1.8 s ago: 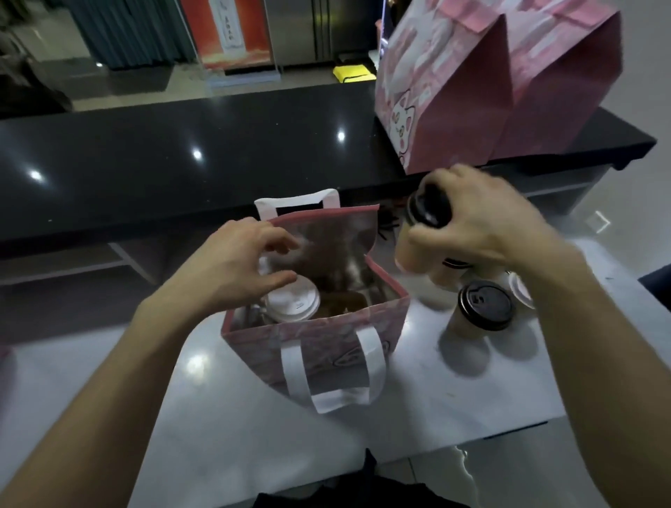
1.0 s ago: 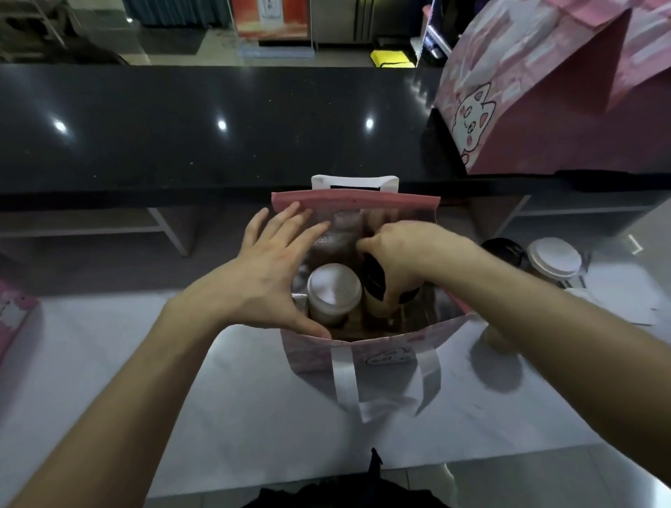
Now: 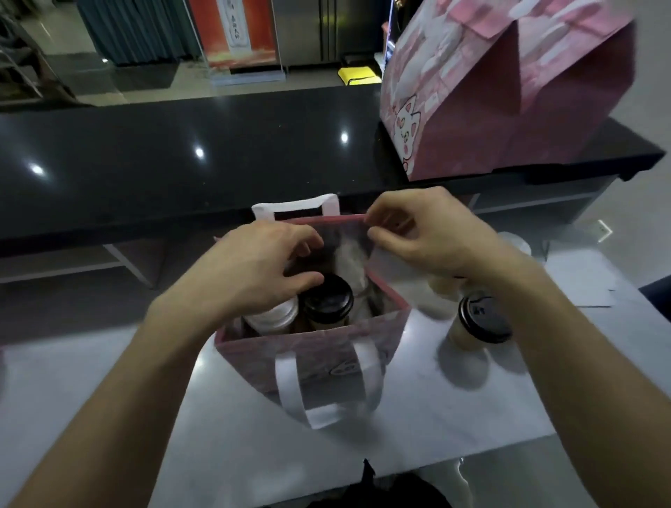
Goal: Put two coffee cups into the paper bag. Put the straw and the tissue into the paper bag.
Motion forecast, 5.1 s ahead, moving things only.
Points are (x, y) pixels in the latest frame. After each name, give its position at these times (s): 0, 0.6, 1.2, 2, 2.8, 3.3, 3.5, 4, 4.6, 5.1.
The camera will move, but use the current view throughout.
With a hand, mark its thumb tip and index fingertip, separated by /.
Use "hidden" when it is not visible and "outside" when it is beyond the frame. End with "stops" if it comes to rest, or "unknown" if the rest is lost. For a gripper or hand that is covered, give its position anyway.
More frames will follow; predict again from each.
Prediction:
wrapped black straws: hidden (559, 292) (575, 266) (574, 237) (600, 229) (580, 222) (595, 219) (588, 209) (604, 199) (628, 206)
white tissues: (577, 278) (577, 278) (577, 278) (577, 278) (577, 278) (571, 277) (592, 264) (585, 241) (595, 242) (611, 252)
left hand: (324, 275)/(324, 242) (493, 244)/(478, 222) (547, 248)/(536, 242) (559, 250)/(569, 265) (587, 239)/(588, 246) (560, 241)/(569, 239) (584, 250)/(584, 240) (576, 231)/(573, 231) (587, 226)/(583, 222) (609, 237)/(604, 225)
right hand: (371, 232)/(366, 226) (555, 253)/(551, 254) (559, 258)/(568, 266) (527, 282)/(532, 289) (590, 233)/(586, 241) (575, 290)/(568, 292) (596, 262)/(596, 265) (577, 296)/(568, 286) (615, 237)/(610, 241) (625, 232)/(615, 237)

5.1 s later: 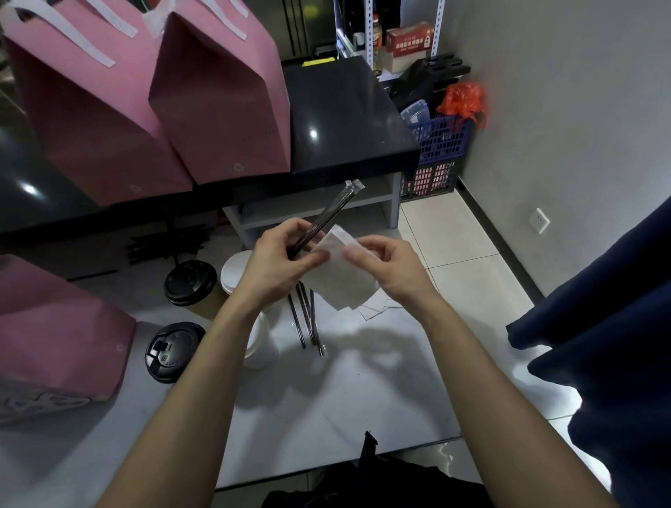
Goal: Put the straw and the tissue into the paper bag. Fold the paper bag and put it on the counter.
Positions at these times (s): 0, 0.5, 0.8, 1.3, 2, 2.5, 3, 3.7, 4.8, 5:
pink cat-print bag: (58, 340) (58, 340) (58, 340) (58, 340) outside outside outside outside outside outside
wrapped black straws: (323, 221) (325, 225) (289, 226) outside outside hidden hidden hidden hidden hidden
white tissues: (341, 272) (319, 221) (256, 208) outside outside hidden hidden hidden hidden hidden
left hand: (327, 255)/(322, 242) (316, 242)/(326, 254) (288, 247)/(293, 255) outside outside outside outside outside outside outside
right hand: (346, 248)/(347, 254) (333, 219)/(335, 234) (287, 214)/(286, 222) outside outside outside outside/(38, 235) outside/(11, 276) (15, 318)/(12, 291) (16, 325)/(16, 302)

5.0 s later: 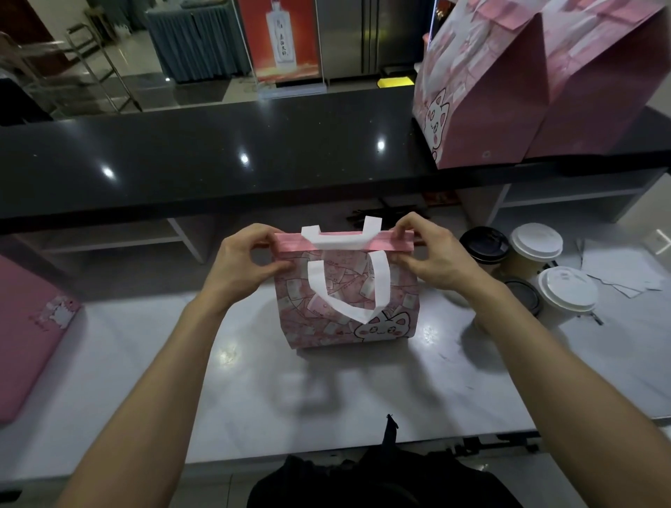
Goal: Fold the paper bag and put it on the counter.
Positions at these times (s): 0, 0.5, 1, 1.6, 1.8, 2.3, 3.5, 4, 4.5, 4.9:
pink cat-print bag: (347, 291) (347, 290) (350, 294) (348, 296) (347, 296) (346, 290) (347, 302) (348, 298) (342, 293) (378, 289)
left hand: (292, 266)/(281, 250) (289, 261)/(274, 241) (296, 263)/(294, 247) (309, 263)/(306, 248) (304, 257)/(302, 250) (290, 228)/(293, 229) (337, 259)/(329, 255) (302, 268)/(299, 249) (277, 251)/(287, 246) (276, 241)/(272, 217)
right hand: (387, 260)/(397, 239) (387, 254)/(397, 233) (394, 249)/(392, 241) (392, 252)/(401, 252) (391, 245)/(397, 249) (384, 219)/(386, 230) (347, 257)/(355, 256) (392, 248)/(396, 243) (402, 252)/(397, 250) (389, 278)/(401, 283)

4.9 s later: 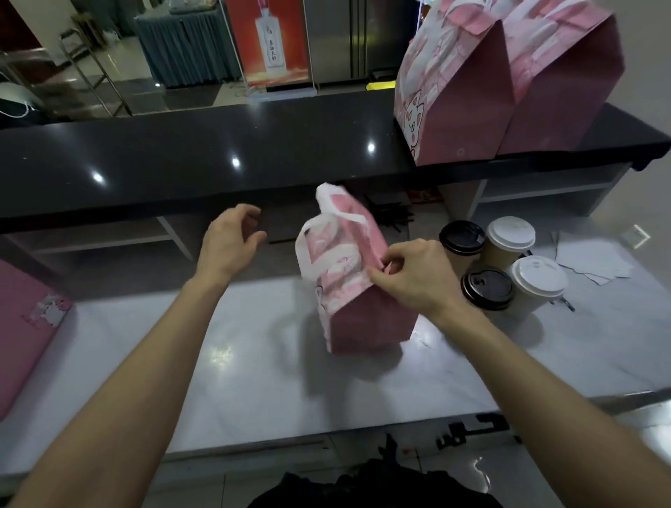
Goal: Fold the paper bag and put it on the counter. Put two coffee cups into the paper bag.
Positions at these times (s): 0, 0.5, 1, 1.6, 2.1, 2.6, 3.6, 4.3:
pink cat-print bag: (359, 278) (353, 274) (351, 277) (350, 122) (358, 122) (368, 109) (365, 103) (365, 103)
pink cat-print bag: (27, 330) (27, 330) (27, 330) (27, 330) (27, 330) (27, 330) (27, 330) outside
left hand: (263, 236)/(259, 213) (348, 358)/(318, 274) (347, 365)/(310, 281) (344, 208)/(298, 104) (365, 166)/(327, 95) (375, 146)/(327, 92) (178, 292)/(165, 269) outside
right hand: (369, 268)/(380, 272) (369, 358)/(404, 270) (362, 364)/(391, 275) (365, 203)/(396, 107) (393, 207)/(407, 175) (393, 275)/(404, 254) (250, 283)/(253, 253) outside

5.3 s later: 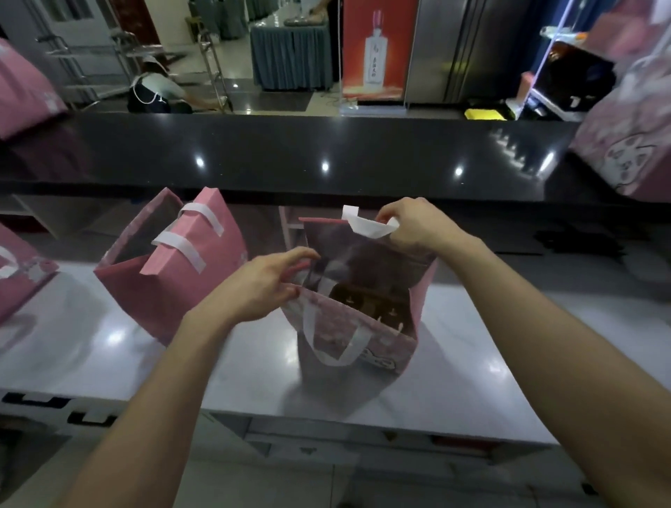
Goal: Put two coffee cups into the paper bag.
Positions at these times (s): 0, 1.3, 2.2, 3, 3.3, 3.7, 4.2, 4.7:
pink cat-print bag: (362, 299) (626, 285) (647, 287) (668, 276) outside (667, 278) (670, 292) (670, 292)
black-lidded coffee cup: hidden outside outside outside (638, 279) (618, 281) outside outside
left hand: (300, 288)/(320, 258) (624, 263)/(635, 253) (665, 245)/(662, 238) outside/(649, 203) outside/(653, 202) outside/(644, 205) outside outside
right hand: (383, 239)/(375, 226) outside outside outside (661, 292)/(616, 255) (638, 300)/(603, 263) outside outside

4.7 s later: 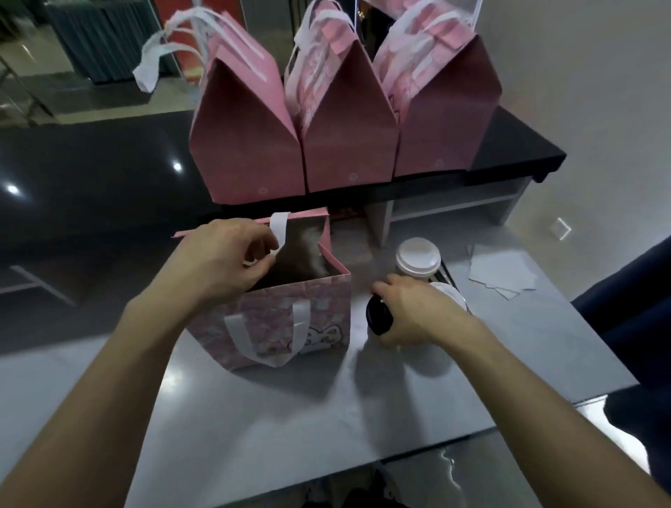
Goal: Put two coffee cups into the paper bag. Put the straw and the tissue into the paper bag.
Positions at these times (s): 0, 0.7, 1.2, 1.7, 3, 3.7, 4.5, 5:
black-lidded coffee cup: (384, 317) (281, 280) (283, 276) (284, 298) (275, 292) hidden hidden hidden
wrapped black straws: hidden hidden hidden hidden hidden (459, 292) (456, 261) (443, 255)
left hand: (276, 255)/(278, 246) (223, 333)/(227, 223) (222, 368)/(231, 235) (227, 352)/(228, 229) (251, 269)/(249, 248) (421, 266)/(412, 256) (457, 242)/(455, 252) (443, 241)/(442, 248)
right hand: (379, 339)/(380, 303) (258, 287)/(266, 255) (276, 307)/(281, 245) (299, 309)/(276, 271) (285, 237)/(279, 213) (465, 286)/(471, 293) (464, 260)/(467, 271) (463, 283)/(466, 291)

